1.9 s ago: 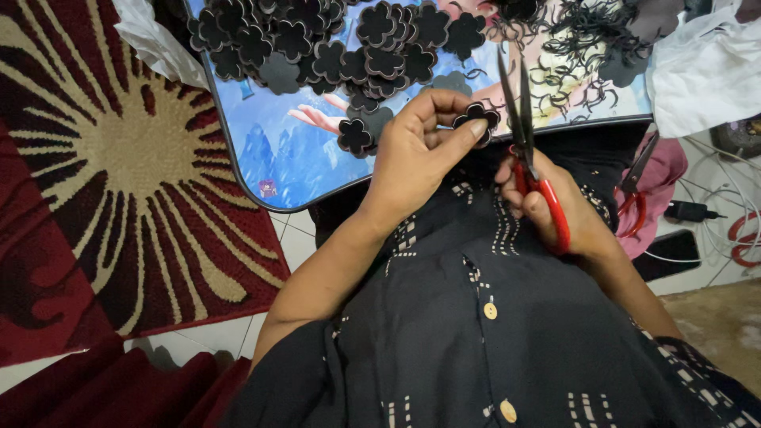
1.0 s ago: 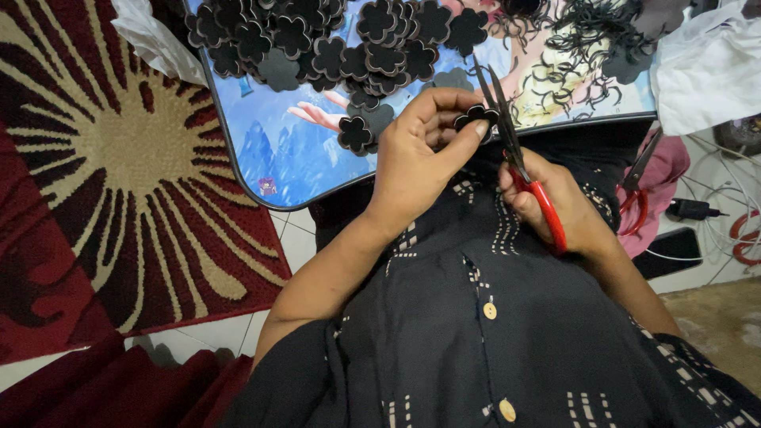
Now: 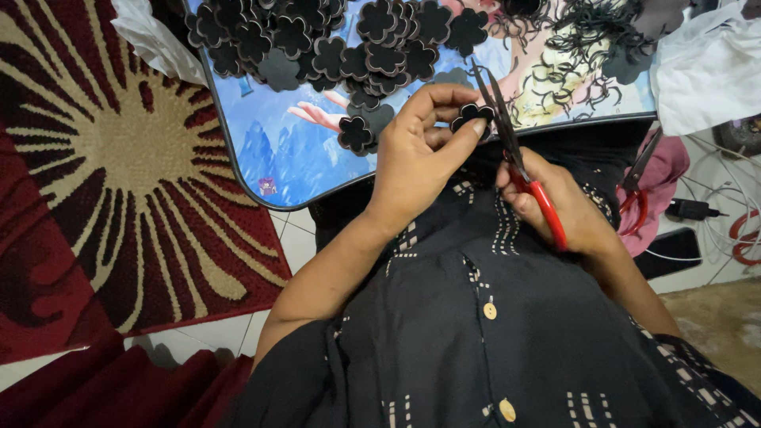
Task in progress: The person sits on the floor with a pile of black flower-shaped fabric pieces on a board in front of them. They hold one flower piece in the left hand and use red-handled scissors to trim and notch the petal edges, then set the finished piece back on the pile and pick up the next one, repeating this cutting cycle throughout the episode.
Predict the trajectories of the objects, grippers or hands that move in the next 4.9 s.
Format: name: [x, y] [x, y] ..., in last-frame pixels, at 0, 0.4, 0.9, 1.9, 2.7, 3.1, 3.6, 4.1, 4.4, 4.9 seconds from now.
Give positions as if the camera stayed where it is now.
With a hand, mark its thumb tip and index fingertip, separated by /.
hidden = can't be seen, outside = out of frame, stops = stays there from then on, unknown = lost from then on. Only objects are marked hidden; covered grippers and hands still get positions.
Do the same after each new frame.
red-handled scissors: [517, 168] [517, 167] [536, 147] [516, 166] [521, 160] [545, 138] [532, 141] [531, 138] [535, 137] [536, 141]
black fabric flower piece: [473, 121] [474, 122] [470, 111] [478, 121] [478, 117] [475, 98] [453, 72] hidden hidden hidden
left hand: [478, 126]/[473, 95] [481, 127]/[473, 97] [474, 115]/[466, 85] [483, 122]/[472, 101] [477, 116]/[473, 91] [421, 84]/[458, 59] [459, 69]/[455, 42] outside [421, 9]/outside [465, 100]/[456, 71]
right hand: [513, 202]/[506, 183] [513, 197]/[507, 188] [541, 177]/[512, 175] [511, 200]/[504, 184] [519, 191]/[511, 187] [559, 165]/[520, 172] [546, 174]/[510, 168] [549, 169]/[509, 165] [550, 167]/[510, 164] [525, 171]/[515, 161]

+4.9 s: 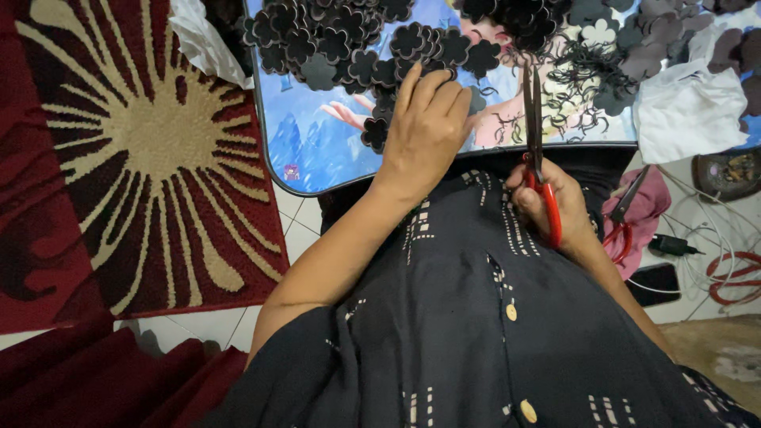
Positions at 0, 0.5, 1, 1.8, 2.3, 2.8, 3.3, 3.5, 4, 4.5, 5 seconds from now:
red-handled scissors: [534, 166] [538, 166] [533, 180] [531, 186] [532, 185] [531, 186] [528, 184] [530, 183] [530, 185] [526, 187] [524, 189]
black fabric flower piece: [468, 101] [493, 102] [506, 134] [505, 145] [507, 143] [500, 140] [497, 134] [504, 142] [500, 140] [494, 134] [487, 131]
left hand: [473, 121]/[468, 95] [477, 95]/[478, 78] [501, 138]/[501, 115] [499, 152]/[501, 114] [501, 150]/[502, 116] [499, 144]/[498, 110] [502, 142]/[489, 101] [508, 146]/[498, 104] [504, 147]/[493, 101] [496, 144]/[483, 103] [489, 138]/[474, 101]
right hand: [522, 192]/[514, 183] [531, 192]/[517, 184] [525, 211]/[505, 180] [532, 217]/[498, 173] [533, 214]/[504, 185] [534, 216]/[514, 206] [528, 215]/[505, 197] [530, 215]/[500, 179] [530, 214]/[506, 189] [529, 217]/[513, 204] [527, 219]/[519, 211]

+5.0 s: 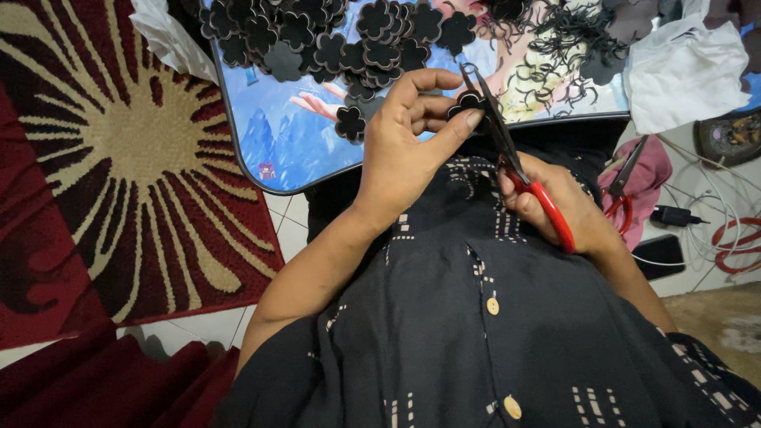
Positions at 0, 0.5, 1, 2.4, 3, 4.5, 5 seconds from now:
black fabric flower piece: [468, 112] [479, 116] [495, 128] [490, 127] [488, 127] [478, 116] [480, 119]
left hand: [473, 119]/[455, 80] [480, 123]/[467, 87] [498, 136]/[489, 113] [491, 130]/[489, 112] [489, 130]/[490, 111] [484, 124]/[473, 90] [487, 126]/[477, 88]
right hand: [518, 201]/[511, 193] [518, 200]/[495, 171] [521, 194]/[486, 161] [518, 197]/[490, 154] [518, 195]/[500, 178] [512, 197]/[493, 165] [516, 196]/[494, 160]

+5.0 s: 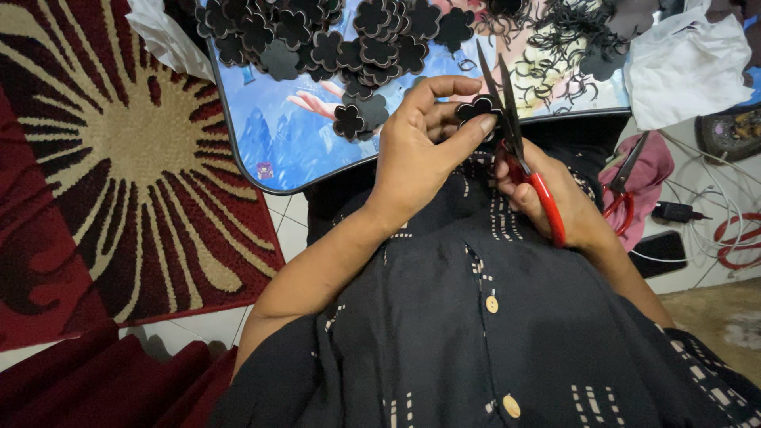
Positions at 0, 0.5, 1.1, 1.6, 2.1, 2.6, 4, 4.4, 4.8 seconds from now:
black fabric flower piece: [479, 117] [473, 110] [466, 105] [463, 104] [477, 112] [481, 122] [485, 127] stops
left hand: [487, 123]/[476, 85] [479, 118]/[465, 79] [470, 113]/[452, 73] [468, 110]/[449, 70] [475, 114]/[466, 87] [478, 127]/[475, 101] [487, 133]/[482, 110] [492, 134]/[486, 111] [491, 133]/[489, 107]
right hand: [516, 193]/[494, 157] [517, 194]/[506, 182] [511, 195]/[512, 190] [508, 194]/[514, 192] [520, 199]/[494, 171] [518, 198]/[492, 171] [524, 201]/[491, 156] stops

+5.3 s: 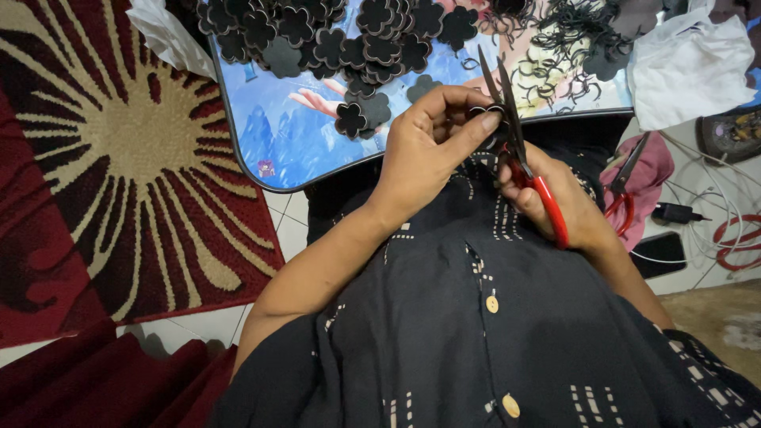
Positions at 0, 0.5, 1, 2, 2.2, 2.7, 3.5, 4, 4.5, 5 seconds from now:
black fabric flower piece: [487, 125] [494, 128] [493, 129] [475, 124] [472, 122] [463, 108] [479, 118] [476, 119] [470, 112] [478, 117]
left hand: [491, 123]/[489, 104] [492, 130]/[492, 109] [492, 131]/[492, 110] [480, 124]/[477, 100] [477, 123]/[472, 100] [467, 106]/[457, 84] [488, 127]/[470, 82] [487, 129]/[467, 76] [478, 120]/[458, 69] [480, 122]/[467, 83]
right hand: [520, 195]/[503, 175] [525, 194]/[493, 145] [527, 194]/[496, 157] [521, 197]/[513, 187] [518, 197]/[515, 188] [510, 195]/[518, 192] [515, 194]/[501, 169] [514, 194]/[510, 180] [510, 195]/[513, 187] [521, 198]/[495, 170]

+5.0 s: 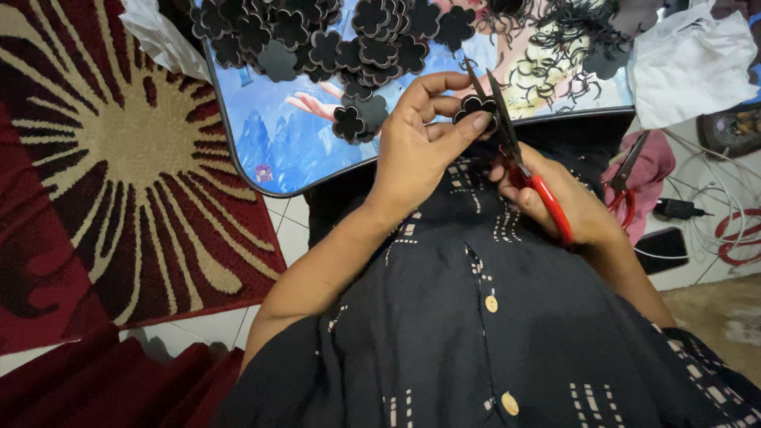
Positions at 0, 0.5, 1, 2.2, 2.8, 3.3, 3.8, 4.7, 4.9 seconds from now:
black fabric flower piece: [477, 117] [480, 123] [487, 130] [471, 132] [474, 133] [474, 131] stops
left hand: [479, 122]/[465, 82] [481, 125]/[475, 99] [488, 134]/[483, 119] [478, 133]/[477, 110] [481, 136]/[474, 111] [482, 134]/[475, 106] [477, 131]/[468, 93] [481, 139]/[470, 93] [479, 137]/[467, 89]
right hand: [521, 199]/[494, 169] [510, 193]/[485, 164] [502, 191]/[478, 166] [496, 205]/[483, 168] [507, 206]/[480, 154] [504, 203]/[491, 183] [501, 202]/[498, 192] [504, 203]/[484, 170] [503, 204]/[490, 180]

